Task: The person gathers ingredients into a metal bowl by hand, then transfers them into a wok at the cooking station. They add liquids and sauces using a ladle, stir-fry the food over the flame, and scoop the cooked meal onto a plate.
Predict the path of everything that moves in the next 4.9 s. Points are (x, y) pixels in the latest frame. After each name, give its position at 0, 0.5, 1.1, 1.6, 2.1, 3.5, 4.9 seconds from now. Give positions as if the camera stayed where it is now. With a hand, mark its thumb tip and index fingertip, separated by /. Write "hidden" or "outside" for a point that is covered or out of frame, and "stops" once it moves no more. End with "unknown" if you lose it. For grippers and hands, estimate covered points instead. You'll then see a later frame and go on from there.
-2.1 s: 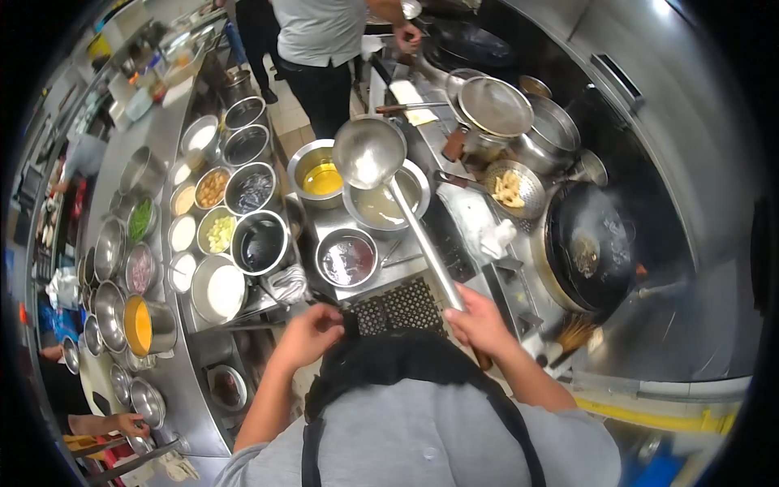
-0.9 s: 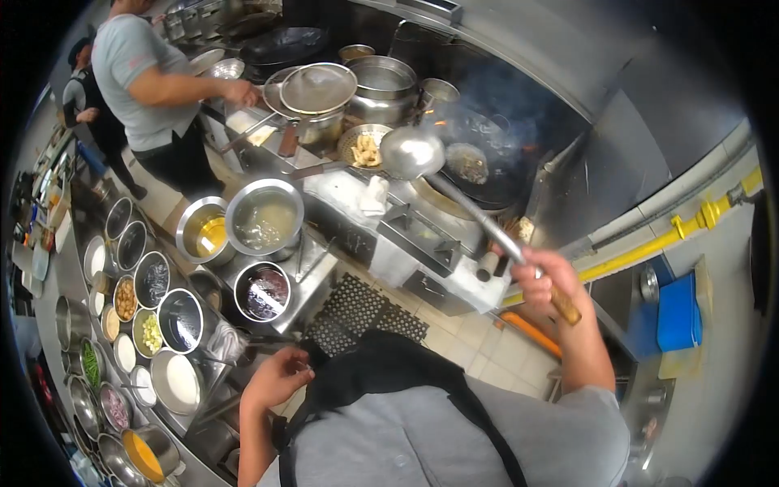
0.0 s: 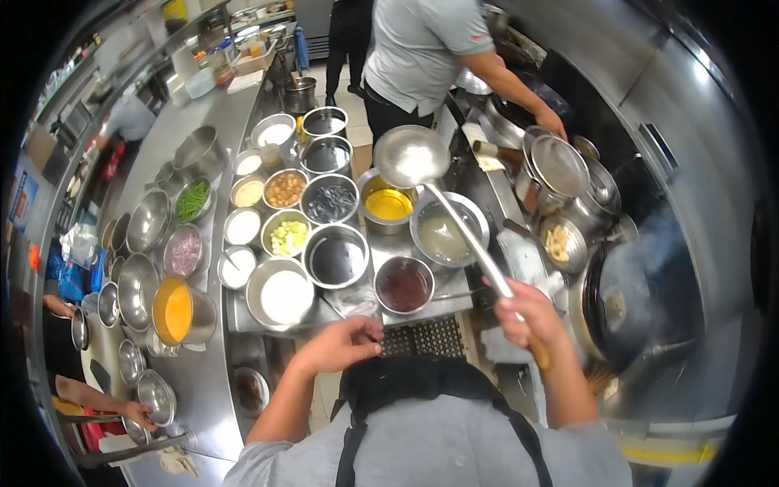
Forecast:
long steel ladle with wooden grip: (449, 212) (331, 131) (335, 123) (535, 203) (649, 340) (654, 350) (362, 175)
squeeze bottle of brown sauce: (273, 158) (273, 158) (273, 158) (267, 154) (381, 169) (645, 303) (247, 130)
left hand: (378, 350)/(380, 332) (286, 278)/(288, 264) (264, 161)/(248, 160) (283, 157)/(263, 155) (394, 159)/(379, 145) (653, 310)/(650, 298) (262, 136)/(246, 124)
right hand: (505, 302)/(491, 282) (344, 161)/(346, 162) (347, 145)/(347, 147) (567, 295)/(546, 276) (640, 371)/(637, 369) (639, 387)/(638, 381) (389, 244)/(390, 230)

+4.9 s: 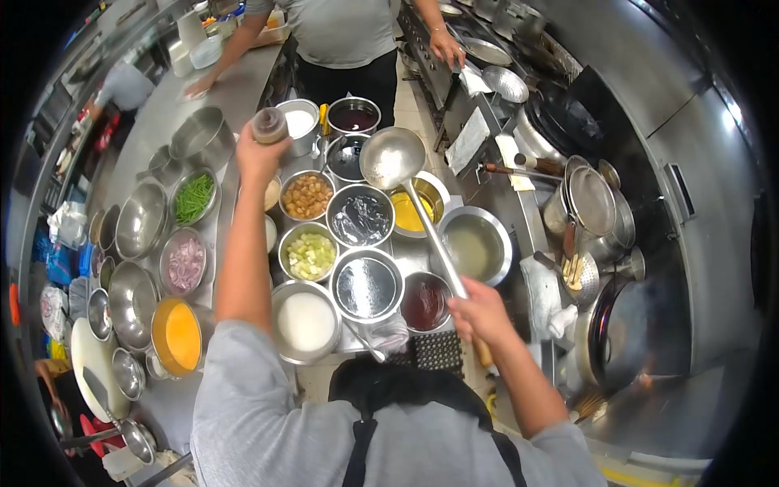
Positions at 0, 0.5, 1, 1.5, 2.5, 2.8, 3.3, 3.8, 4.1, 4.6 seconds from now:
long steel ladle with wooden grip: (421, 213) (383, 190) (397, 181) (652, 309) (538, 360) (443, 309) (396, 285) (409, 283) (421, 289) (605, 344)
squeeze bottle of brown sauce: (269, 127) (287, 138) (293, 150) stops
left hand: (289, 138)/(268, 119) (303, 148)/(283, 132) (310, 156)/(288, 145) (307, 204)/(276, 186) (341, 378)/(310, 356) (295, 379)/(266, 358) (287, 358)/(261, 334) (307, 364)/(282, 337) (325, 381)/(300, 354) (420, 379)/(414, 352)
right hand: (450, 303)/(446, 281) (405, 258)/(407, 234) (431, 247)/(422, 234) (648, 388)/(636, 365) (556, 427)/(545, 411) (472, 381)/(464, 361) (429, 354)/(423, 330) (441, 355)/(433, 334) (446, 355)/(440, 345) (606, 422)/(593, 405)

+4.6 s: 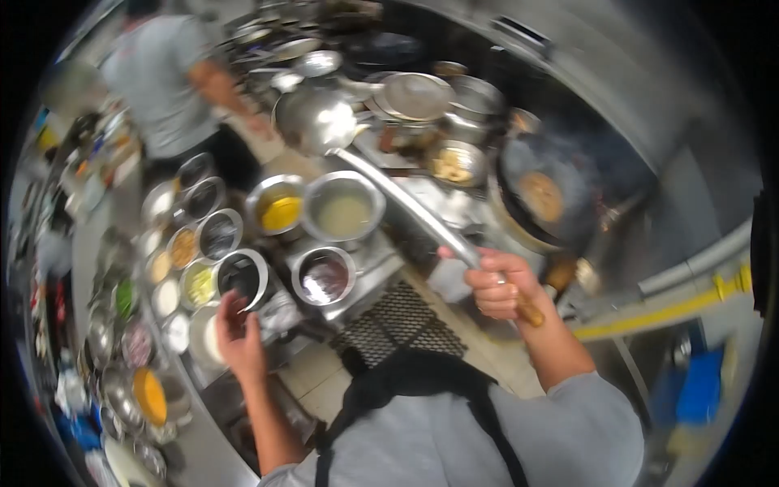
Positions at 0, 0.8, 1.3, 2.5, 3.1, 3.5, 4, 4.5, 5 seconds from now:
long steel ladle with wooden grip: (380, 181) (568, 218) (538, 198) (271, 295) (582, 209) (549, 188) (371, 230) (360, 236) (472, 229)
left hand: (252, 316)/(229, 294) (352, 330)/(331, 306) (331, 358)/(320, 338) (301, 402)/(290, 386) (367, 371)/(359, 357) (348, 380)/(339, 368) (284, 360)/(285, 350) (274, 364)/(273, 356) (337, 365)/(332, 353)
right hand: (486, 261)/(447, 253) (568, 255)/(568, 245) (545, 280)/(542, 267) (354, 341)/(339, 327) (584, 262)/(584, 248) (565, 244)/(557, 233) (399, 276)/(396, 267) (376, 270)/(376, 266) (526, 274)/(506, 270)

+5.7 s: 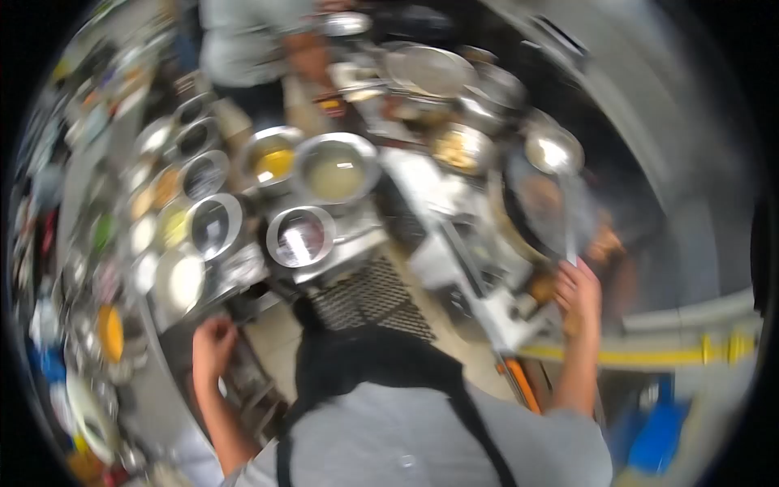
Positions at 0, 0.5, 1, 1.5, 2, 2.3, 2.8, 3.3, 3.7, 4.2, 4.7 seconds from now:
long steel ladle with wooden grip: (567, 202) (248, 156) (203, 154) (197, 152) (184, 165) (177, 174) (154, 202) (171, 174) (168, 176) (163, 180) (159, 180)
small metal seasoning spoon: hidden (126, 267) (108, 265) (109, 260) (124, 238) (128, 240) (114, 216) (131, 203) stops
left hand: (230, 332)/(227, 325) (134, 266)/(133, 268) (122, 282)/(119, 277) (120, 276)/(118, 272) (128, 247)/(130, 246) (123, 252)/(129, 252) (112, 230)/(117, 228) (131, 209)/(133, 209) (125, 209)/(130, 209) stops
right hand: (562, 267)/(558, 253) (312, 231)/(313, 209) (224, 191)/(241, 176) (213, 182)/(231, 171) (194, 197)/(214, 186) (188, 204)/(206, 193) (174, 225)/(181, 215) (185, 206)/(196, 194) (184, 206)/(194, 195) (180, 207)/(188, 199) (178, 208)/(182, 200)

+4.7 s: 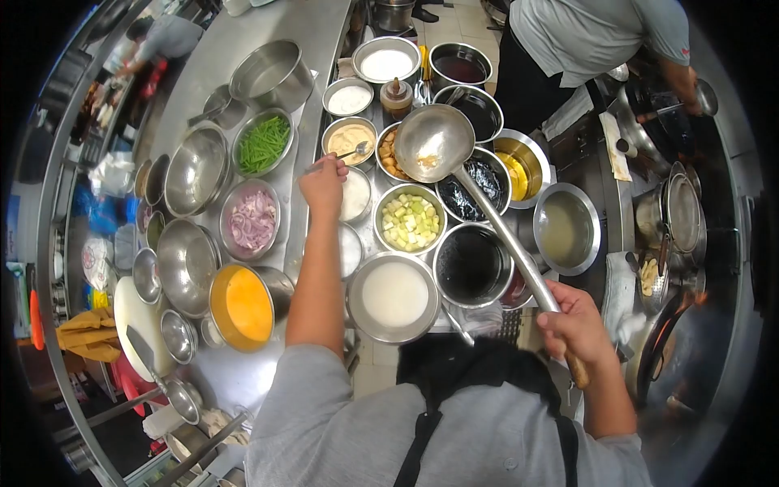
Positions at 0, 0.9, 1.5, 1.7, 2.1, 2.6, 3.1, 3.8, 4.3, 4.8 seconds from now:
long steel ladle with wooden grip: (484, 205) (488, 198) (487, 193) (483, 203) (720, 332) (671, 404) (664, 400) (676, 398) (649, 387) (596, 316)
small metal seasoning spoon: (352, 152) (358, 101) (343, 106) (310, 163) (330, 256) stops
left hand: (330, 156)/(336, 156) (350, 101)/(350, 102) (319, 113)/(325, 111) (318, 162)/(314, 164) (312, 259)/(258, 249) (674, 388)/(690, 369) (675, 392)/(687, 374) (647, 403)/(655, 388) (603, 418)/(605, 405) (524, 408)/(527, 391)
right hand: (541, 320)/(529, 285) (542, 316)/(527, 279) (543, 306)/(526, 270) (544, 311)/(526, 275) (681, 431)/(686, 397) (653, 418)/(657, 416) (648, 417)/(649, 411) (650, 426)/(659, 420) (632, 440)/(633, 425) (585, 352)/(584, 345)

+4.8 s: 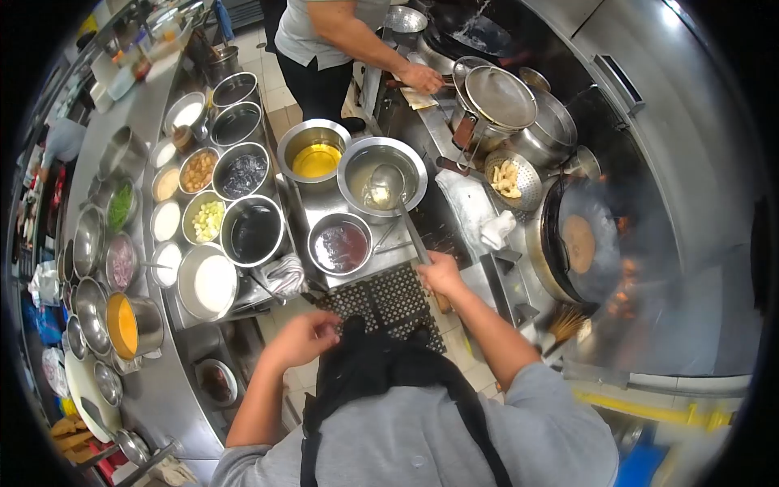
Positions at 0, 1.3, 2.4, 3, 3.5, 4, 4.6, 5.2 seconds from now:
long steel ladle with wooden grip: (410, 228) (607, 295) (609, 275) (565, 252) (255, 264) (214, 230) (212, 224) (215, 204)
handful of diced pale green vegetables: hidden hidden hidden hidden (203, 225) (190, 199) (181, 195) (181, 175)
handful of golden fried pieces: hidden hidden hidden hidden hidden (177, 179) (198, 170) (195, 158)
left hand: (336, 340)/(337, 323) (508, 355)/(505, 338) (580, 283)/(575, 273) (362, 345)/(349, 336) (199, 226)/(193, 214) (190, 200)/(191, 196) (193, 173)/(191, 171) (191, 162)/(195, 152)
right hand: (421, 269)/(418, 262) (600, 314)/(600, 313) (580, 323)/(594, 314) (550, 358)/(551, 333) (338, 368)/(325, 333) (263, 316)/(260, 283) (263, 315)/(261, 288) (257, 267)/(256, 254)

